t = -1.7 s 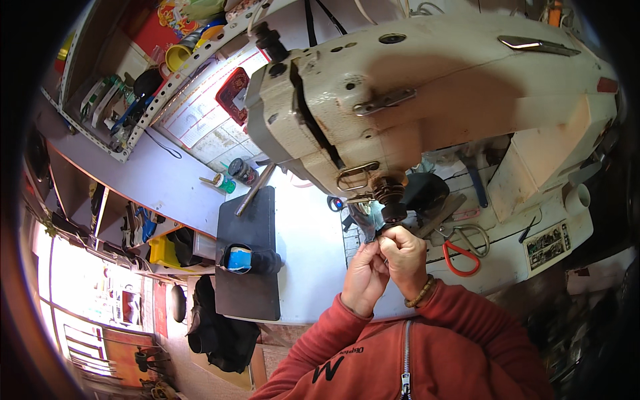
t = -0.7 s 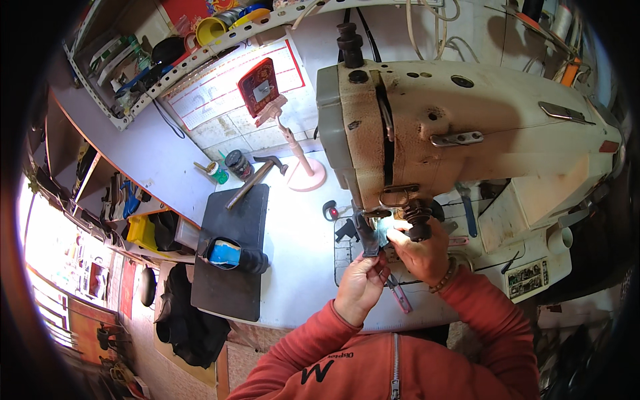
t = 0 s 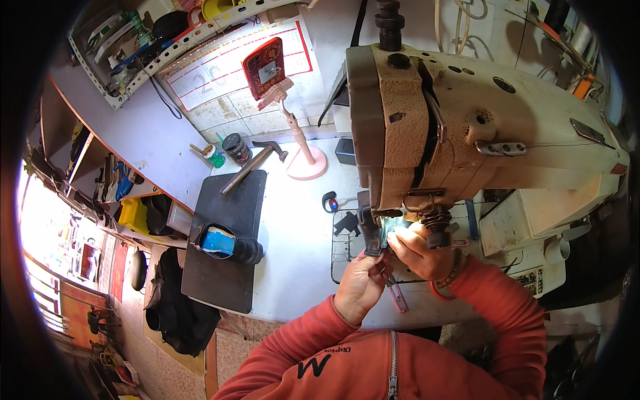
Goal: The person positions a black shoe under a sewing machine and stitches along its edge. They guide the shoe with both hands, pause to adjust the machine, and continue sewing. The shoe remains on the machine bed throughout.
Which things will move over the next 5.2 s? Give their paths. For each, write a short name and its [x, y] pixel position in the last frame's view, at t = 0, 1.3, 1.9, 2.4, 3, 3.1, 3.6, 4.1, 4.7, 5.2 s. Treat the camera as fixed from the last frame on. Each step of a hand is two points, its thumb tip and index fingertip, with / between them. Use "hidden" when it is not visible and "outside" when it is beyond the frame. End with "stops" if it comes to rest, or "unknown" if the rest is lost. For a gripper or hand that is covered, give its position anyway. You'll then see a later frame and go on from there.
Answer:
left hand: [377, 252]/[378, 247] [361, 250]/[369, 241] [366, 254]/[378, 246] [366, 252]/[373, 244] [368, 252]/[378, 244] [368, 252]/[378, 244] [363, 257]/[376, 246] [363, 258]/[376, 246] [371, 261]/[381, 250] [376, 241]/[367, 240]
right hand: [398, 250]/[392, 243] [389, 251]/[384, 246] [394, 258]/[389, 254] [390, 256]/[391, 252] [391, 256]/[388, 247] [397, 246]/[394, 238] [399, 252]/[401, 252] [397, 255]/[397, 254] [399, 253]/[404, 246] [397, 252]/[401, 249]

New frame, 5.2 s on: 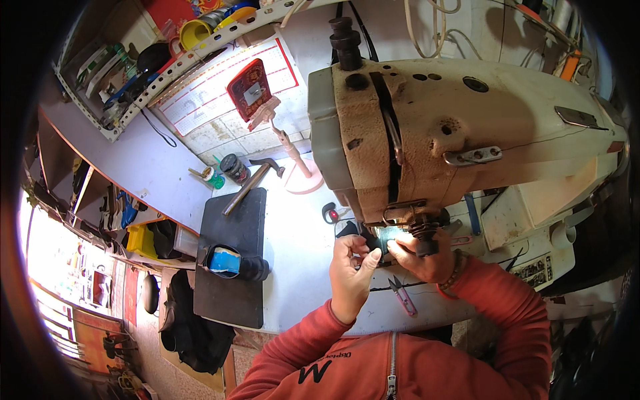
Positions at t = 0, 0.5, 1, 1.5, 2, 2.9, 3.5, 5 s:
left hand: [375, 249]/[366, 249] [360, 241]/[352, 242] [350, 230]/[348, 229] [372, 259]/[374, 246] [369, 262]/[382, 253] [368, 260]/[375, 252] [367, 258]/[379, 244] [366, 260]/[381, 245]
right hand: [398, 257]/[401, 254] [398, 256]/[403, 252] [397, 258]/[403, 248] [397, 259]/[403, 255] [399, 260]/[401, 256] [398, 257]/[399, 246] [397, 253]/[398, 248] [475, 252]/[480, 233]

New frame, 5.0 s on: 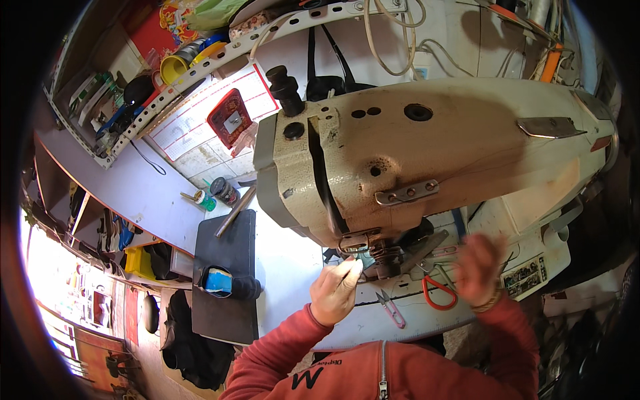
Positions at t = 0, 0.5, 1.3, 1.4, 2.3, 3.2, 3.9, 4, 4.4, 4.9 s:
black leather shoe: [375, 255] [368, 253] [365, 254] [364, 255] [361, 254] [374, 251] [386, 251] [387, 249] [382, 250] [378, 251]
left hand: [350, 277]/[361, 263] [349, 276]/[361, 263] [351, 275]/[354, 265] [350, 274]/[351, 265] [357, 275]/[360, 266] [353, 274]/[350, 270] stops
right hand: [457, 263]/[461, 245] [380, 266]/[373, 256] [377, 264]/[373, 256] [376, 263]/[374, 252] [376, 271]/[376, 267] [400, 236]/[399, 231] [431, 236]/[426, 230] [429, 237]/[424, 230] [418, 296]/[416, 278] [416, 265]/[414, 255]

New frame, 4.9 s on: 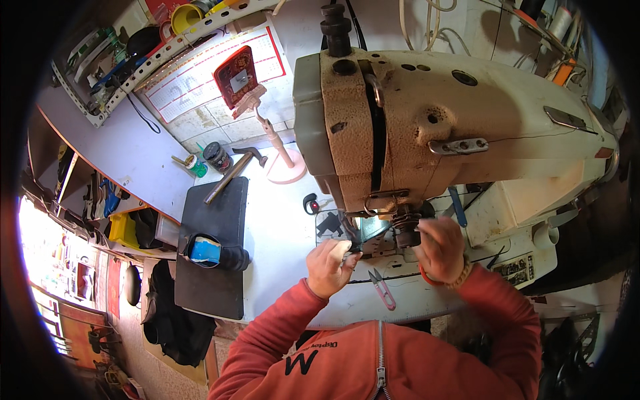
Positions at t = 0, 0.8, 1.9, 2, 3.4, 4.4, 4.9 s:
black leather shoe: [378, 227] [368, 228] [364, 234] [363, 233] [393, 216] stops
left hand: [357, 253]/[350, 243] [351, 248]/[354, 238] [350, 247]/[351, 237] [351, 247]/[353, 237] [350, 239]/[352, 238] stops
right hand: [414, 246]/[414, 234] [400, 235]/[393, 229] [377, 238]/[381, 235] [373, 246]/[376, 241] [348, 252]/[347, 246] [349, 245]/[355, 250] [355, 245]/[367, 238]

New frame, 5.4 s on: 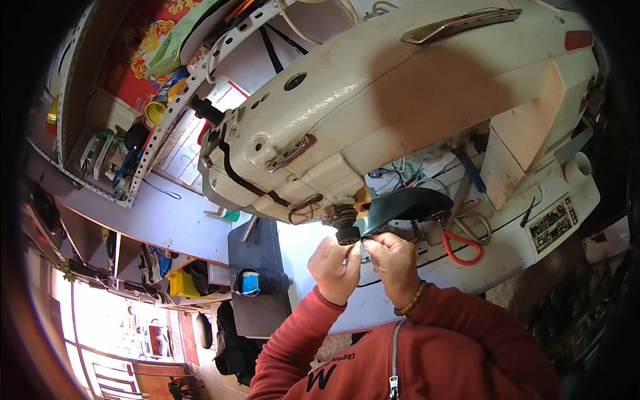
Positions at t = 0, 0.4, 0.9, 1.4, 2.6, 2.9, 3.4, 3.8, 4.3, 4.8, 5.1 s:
black leather shoe: [394, 207] [396, 206] [396, 206] [396, 205] [388, 214] [385, 217] [383, 220] [387, 215] [393, 211] [397, 206] [394, 206]
right hand: [365, 243]/[362, 243] [364, 243]/[364, 247] [364, 245]/[365, 251] [367, 247]/[364, 251] [372, 247]/[371, 252] [378, 247]/[376, 239] [384, 239]/[379, 235] [384, 247]/[384, 241] [381, 251]/[382, 244] [377, 252]/[375, 246] [376, 254]/[376, 248]

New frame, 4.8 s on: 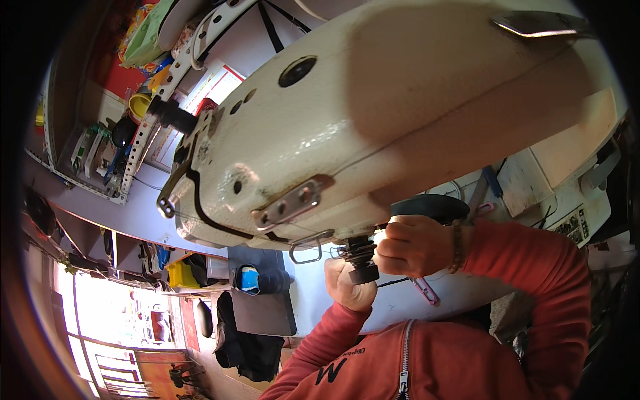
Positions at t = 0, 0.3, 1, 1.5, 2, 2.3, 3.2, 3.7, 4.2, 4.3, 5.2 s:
black leather shoe: [412, 213] [409, 212] [406, 213] [405, 212] [401, 221] [388, 232] [380, 230] stops
left hand: [363, 257]/[360, 256] [360, 258]/[357, 257] [354, 261]/[353, 252] [356, 263]/[348, 256] [366, 257]/[355, 255] [368, 257]/[364, 256] [377, 261]/[378, 254] [375, 257]/[376, 255] stops
right hand: [388, 264]/[386, 258] [386, 265]/[387, 260] [383, 264]/[388, 260] [385, 265]/[390, 260] [389, 260]/[385, 252] [383, 258]/[383, 251] [396, 249]/[384, 240] [396, 250]/[387, 242] [393, 248]/[388, 243] [392, 248]/[389, 243] [398, 244]/[385, 240]

